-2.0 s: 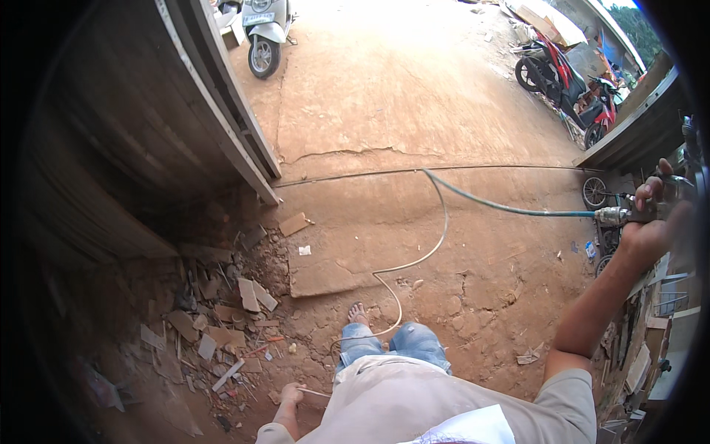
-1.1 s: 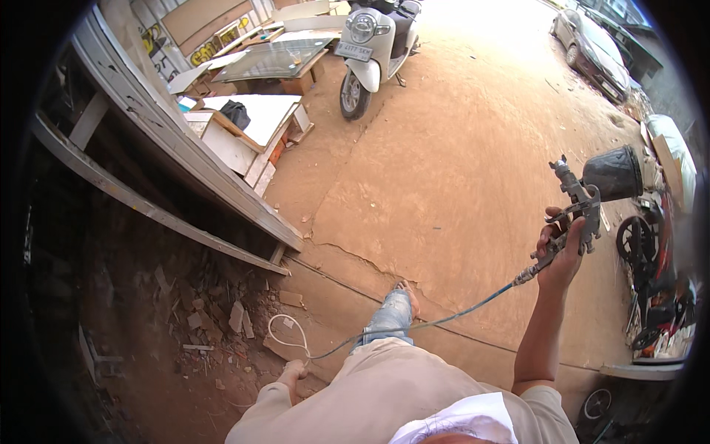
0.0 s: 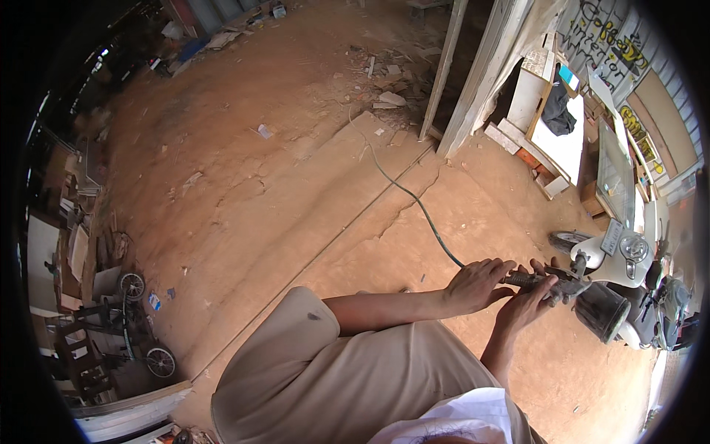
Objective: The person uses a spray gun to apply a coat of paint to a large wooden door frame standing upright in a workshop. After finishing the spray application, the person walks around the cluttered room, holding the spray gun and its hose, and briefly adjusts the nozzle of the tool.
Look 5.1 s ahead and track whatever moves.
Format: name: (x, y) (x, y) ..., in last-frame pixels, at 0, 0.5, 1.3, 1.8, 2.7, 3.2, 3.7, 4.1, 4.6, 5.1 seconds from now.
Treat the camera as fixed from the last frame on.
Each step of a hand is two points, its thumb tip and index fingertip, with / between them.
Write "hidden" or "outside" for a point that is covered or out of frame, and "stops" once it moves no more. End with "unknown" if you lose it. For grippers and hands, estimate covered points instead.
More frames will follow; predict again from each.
metal spray gun with dark paint cup: (571, 291) (517, 374) (553, 443) outside outside (578, 422) (593, 387) (592, 370) (614, 318) (624, 293)
green and white air hose: (417, 202) (353, 302) (468, 404) (501, 423) (485, 436) (479, 419) (507, 378) (490, 317) (491, 293) (509, 259)
left hand: (506, 292)/(511, 269) (451, 375)/(446, 361) (532, 440)/(517, 443) outside outside (541, 425)/(532, 422) (560, 392)/(547, 383) (566, 352)/(564, 341) (575, 320)/(556, 340) (576, 294)/(568, 285)
right hand: (554, 280)/(554, 264) (444, 415)/(498, 387) outside/(544, 435) outside outside (543, 442)/(561, 414) (566, 418)/(582, 378) (584, 376)/(597, 340) (585, 338)/(589, 295) (597, 307)/(603, 266)

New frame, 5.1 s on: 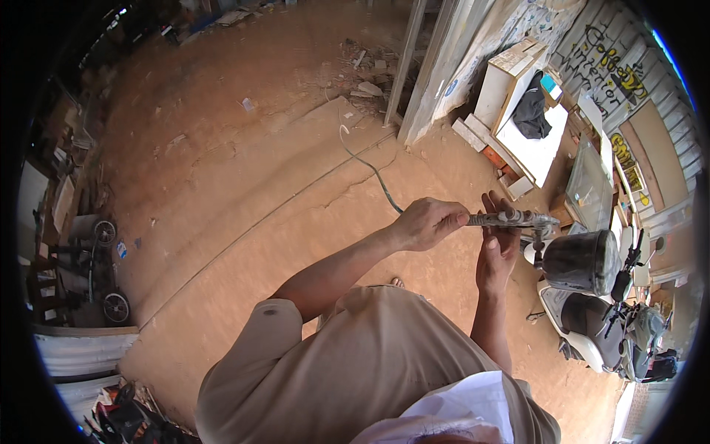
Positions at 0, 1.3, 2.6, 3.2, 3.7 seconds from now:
metal spray gun with dark paint cup: (544, 235) (550, 237) (549, 224) (518, 229) (533, 208)
green and white air hose: (373, 170) (378, 158) (368, 151) (378, 159) (343, 166)
left hand: (466, 225)/(463, 221) (476, 227)/(472, 215) (478, 209)/(468, 204) (479, 234)/(479, 210) (474, 211)/(468, 224)
right hand: (491, 237)/(509, 200) (487, 229)/(522, 195) (489, 212)/(520, 181) (496, 228)/(519, 197) (496, 199)/(498, 179)

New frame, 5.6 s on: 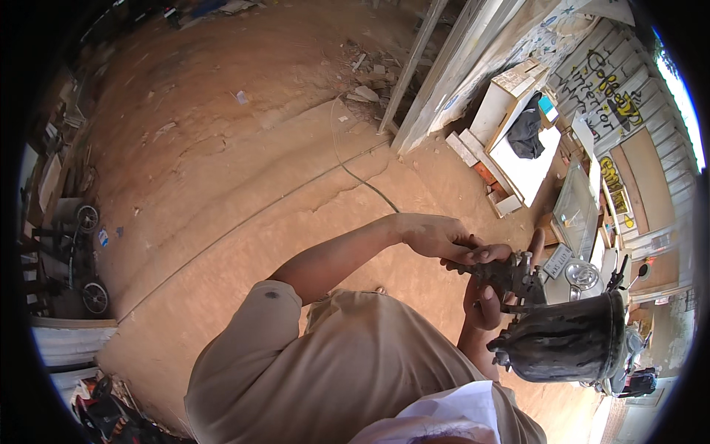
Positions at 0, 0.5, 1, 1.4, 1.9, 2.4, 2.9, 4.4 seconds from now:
metal spray gun with dark paint cup: (530, 302) (558, 238) (534, 261) (477, 301) (506, 200) (518, 262) (461, 216) (360, 5)
green and white air hose: (357, 178) (358, 192) (422, 189) (445, 198) (426, 216) (381, 171) (339, 153) (298, 17)
left hand: (482, 261)/(472, 263) (483, 245)/(468, 280) (457, 249)/(460, 242) (469, 255)/(471, 256) (461, 235)/(468, 261) (444, 250)/(455, 232) (410, 194)/(410, 192) (328, 12)/(332, 22)
right hand: (492, 294)/(536, 228) (499, 261)/(520, 211) (478, 245)/(513, 233) (471, 280)/(504, 253) (476, 263)/(522, 243) (462, 237)/(500, 228) (442, 188)/(457, 164) (339, 3)/(343, 6)

